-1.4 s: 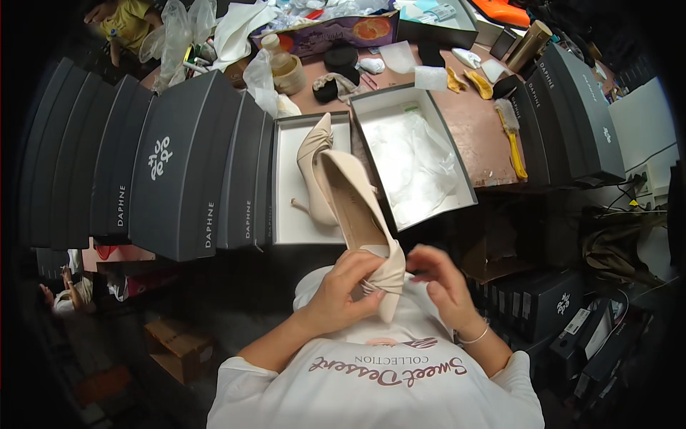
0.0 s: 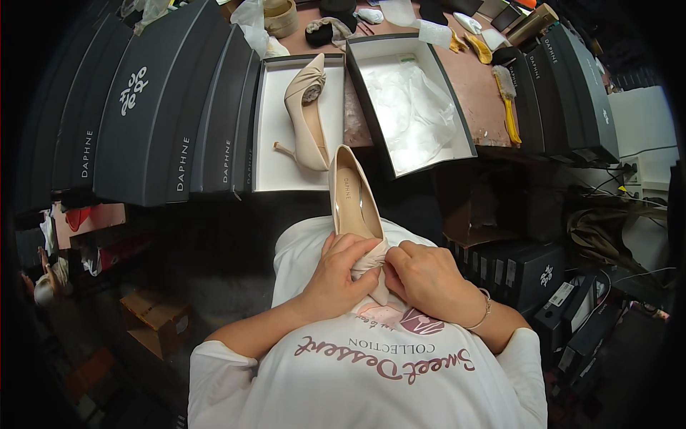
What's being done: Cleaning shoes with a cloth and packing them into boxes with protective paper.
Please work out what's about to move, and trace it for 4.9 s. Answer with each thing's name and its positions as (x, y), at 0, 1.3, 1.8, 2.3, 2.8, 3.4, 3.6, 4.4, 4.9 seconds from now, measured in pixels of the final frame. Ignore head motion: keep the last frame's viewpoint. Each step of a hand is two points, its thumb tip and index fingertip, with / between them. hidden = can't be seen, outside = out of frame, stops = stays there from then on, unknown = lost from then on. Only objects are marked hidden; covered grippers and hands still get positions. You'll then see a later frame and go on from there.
beige high-heeled shoe: (357, 218) (358, 216) (358, 217) (356, 215) (361, 213) (362, 214) (363, 212) (358, 214) (388, 209)
left hand: (369, 272)/(377, 240) (356, 279)/(362, 267) (357, 285)/(363, 274) (362, 275)/(370, 247) (371, 268)/(378, 238) (369, 262)/(374, 244) (365, 267)/(372, 255) (366, 270)/(360, 256) (365, 292)/(376, 260)
right hand: (389, 270)/(397, 264) (381, 287)/(378, 273) (380, 294)/(374, 280) (385, 271)/(390, 262) (384, 268)/(391, 261) (379, 276)/(385, 270) (384, 278)/(387, 273) (380, 268)/(388, 260) (436, 188)/(428, 135)

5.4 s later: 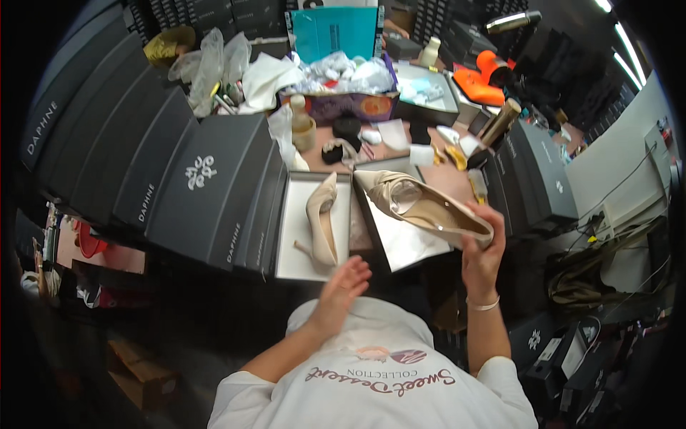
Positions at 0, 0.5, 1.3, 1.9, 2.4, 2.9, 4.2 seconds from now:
beige high-heeled shoe: (423, 207) (360, 213) (314, 229) (334, 240) (344, 243) (355, 240) (340, 237)
yellowish-beige cleaning cloth: (456, 157) (456, 157) (456, 157) (456, 157) (456, 157) (456, 157) (434, 158)
white protective paper strip: (406, 145) (406, 145) (406, 145) (406, 145) (410, 142) (393, 173) (340, 154)
open gray shoebox with tissue lining: (405, 220) (405, 220) (405, 220) (399, 212) (389, 212) stops
left hand: (346, 268)/(356, 256) (362, 220)/(359, 207) (291, 191)/(333, 191) (322, 205)/(353, 214) (338, 210)/(364, 223) (357, 206)/(379, 220) (336, 205)/(361, 217)
right hand: (462, 234)/(474, 213) (394, 260)/(399, 231) (369, 258)/(365, 242) (420, 218)/(433, 195) (427, 177)/(425, 157) (410, 228)/(406, 217) (428, 161)/(435, 150)

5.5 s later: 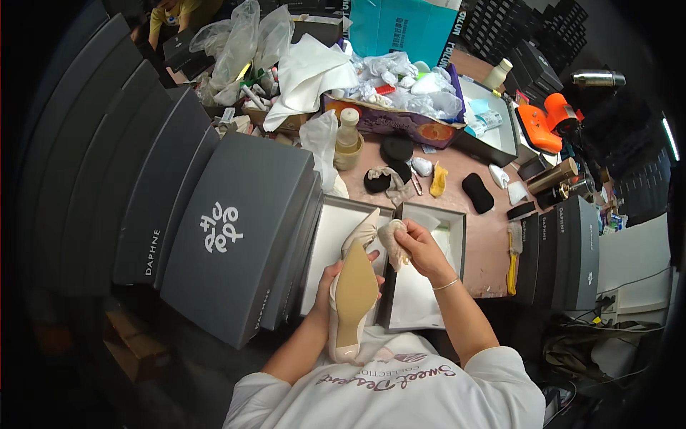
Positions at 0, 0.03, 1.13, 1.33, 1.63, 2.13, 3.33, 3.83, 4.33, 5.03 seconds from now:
beige high-heeled shoe: (353, 297) (353, 296) (359, 321) (354, 312) (350, 300) (350, 294) (350, 304) (342, 310) (361, 333) (345, 337)
yellowish-beige cleaning cloth: (393, 242) (389, 247) (395, 295) (392, 292) (398, 246) (351, 124) (413, 120) (386, 218) (379, 309) (347, 329)
clear plastic bottle: (347, 133) (347, 133) (347, 133) (347, 133) (347, 133) (345, 141) (365, 127) (347, 133) stops
left hand: (338, 262)/(375, 259) (337, 263)/(376, 261) (346, 287)/(379, 282) (340, 276)/(373, 273) (334, 266)/(365, 265) (335, 262)/(364, 262) (340, 272)/(364, 265) (329, 279)/(352, 265) (358, 296)/(373, 282) (334, 296)/(357, 286)
right hand: (397, 225)/(389, 227) (392, 234)/(387, 236) (389, 300)/(388, 289) (378, 304)/(371, 273) (392, 249)/(386, 238) (350, 126)/(343, 107) (399, 118)/(413, 101) (380, 225)/(375, 215) (375, 305)/(380, 302) (352, 331)/(359, 327)

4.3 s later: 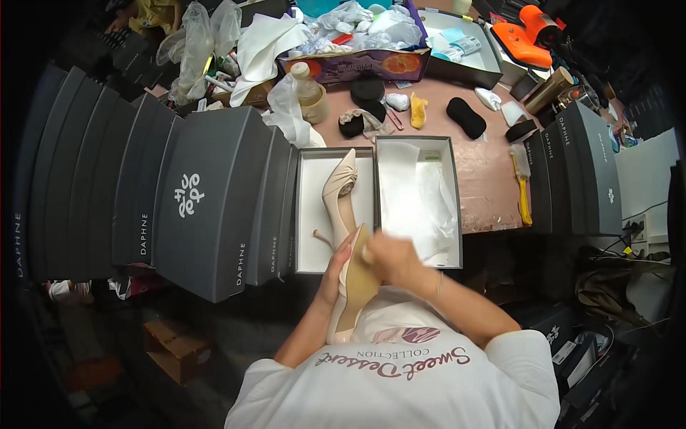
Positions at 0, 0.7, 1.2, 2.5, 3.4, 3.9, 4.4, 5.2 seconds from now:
beige high-heeled shoe: (356, 282) (350, 289) (361, 283) (354, 293) (372, 283) (364, 289) (387, 280) (397, 281)
yellowish-beige cleaning cloth: (369, 253) (338, 278) (358, 256) (335, 256) (361, 259) (340, 249) (365, 255) (373, 210)
left hand: (343, 242)/(363, 227) (322, 247)/(347, 234) (331, 244)/(362, 234) (319, 247)/(343, 233) (338, 250)/(367, 236) (328, 243)/(360, 238) (342, 242)/(371, 231) (342, 234)/(371, 229)
right hand: (364, 250)/(367, 245) (342, 281)/(347, 275) (360, 284)/(362, 281) (339, 261)/(342, 251) (363, 289)/(370, 286) (348, 253)/(348, 242) (364, 286)/(371, 281) (369, 218)/(378, 215)

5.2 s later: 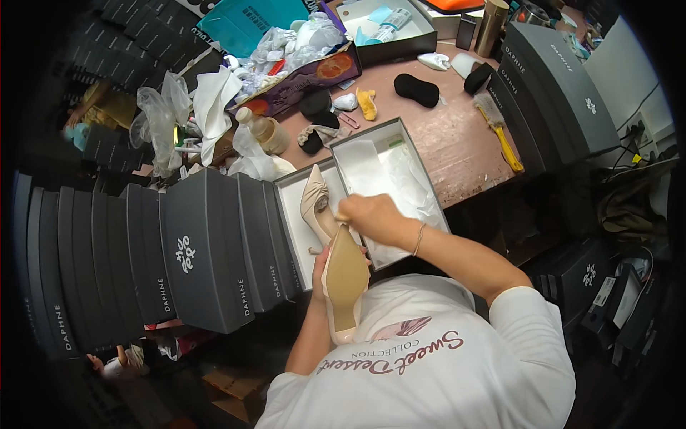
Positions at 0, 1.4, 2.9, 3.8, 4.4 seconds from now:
beige high-heeled shoe: (345, 281) (370, 195) stops
beige high-heeled shoe: (316, 207) (368, 258) (360, 288) (347, 285) (347, 267)
yellowish-beige cleaning cloth: (342, 216) (319, 183) (332, 243) (357, 300) (310, 164)
left hand: (323, 247)/(350, 233) (381, 257)/(399, 250) (332, 255)/(366, 244) (315, 249)/(351, 227) (315, 237)/(344, 220)
right hand: (340, 224)/(348, 219) (309, 194)/(322, 201) (345, 275)/(348, 266) (365, 295)/(370, 289) (308, 152)/(308, 157)

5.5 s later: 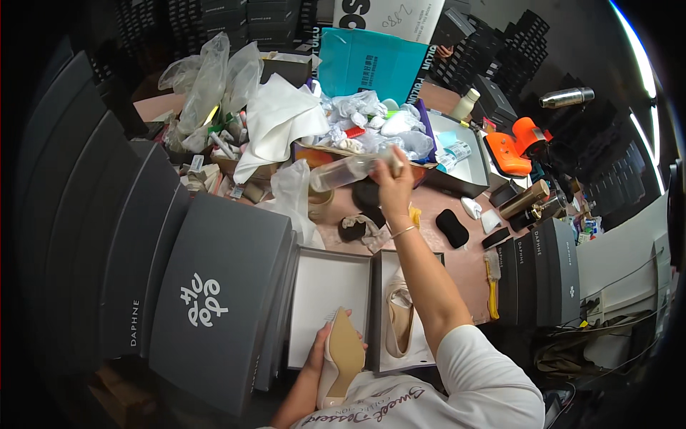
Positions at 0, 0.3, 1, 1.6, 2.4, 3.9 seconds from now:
beige high-heeled shoe: (399, 315) (399, 315) (399, 315) (399, 315) (399, 315) (392, 304)
beige high-heeled shoe: (342, 354) (343, 355) (351, 378) (347, 392) (347, 383) (337, 317)
yellowish-beige cleaning cloth: (393, 162) (356, 167) (352, 336) (333, 366) (365, 371) (404, 216)
clear plastic bottle: (345, 172) (329, 184) (320, 186) stops
left hand: (325, 321)/(349, 313) (325, 322)/(352, 313) (340, 340)/(364, 328) (328, 348)/(354, 337) (338, 339)/(359, 330) (327, 326)/(306, 306)
right hand: (378, 161)/(389, 147) (347, 173)/(354, 149) (348, 350)/(358, 341) (345, 369)/(347, 363) (372, 375)/(380, 371) (401, 325)/(413, 303)

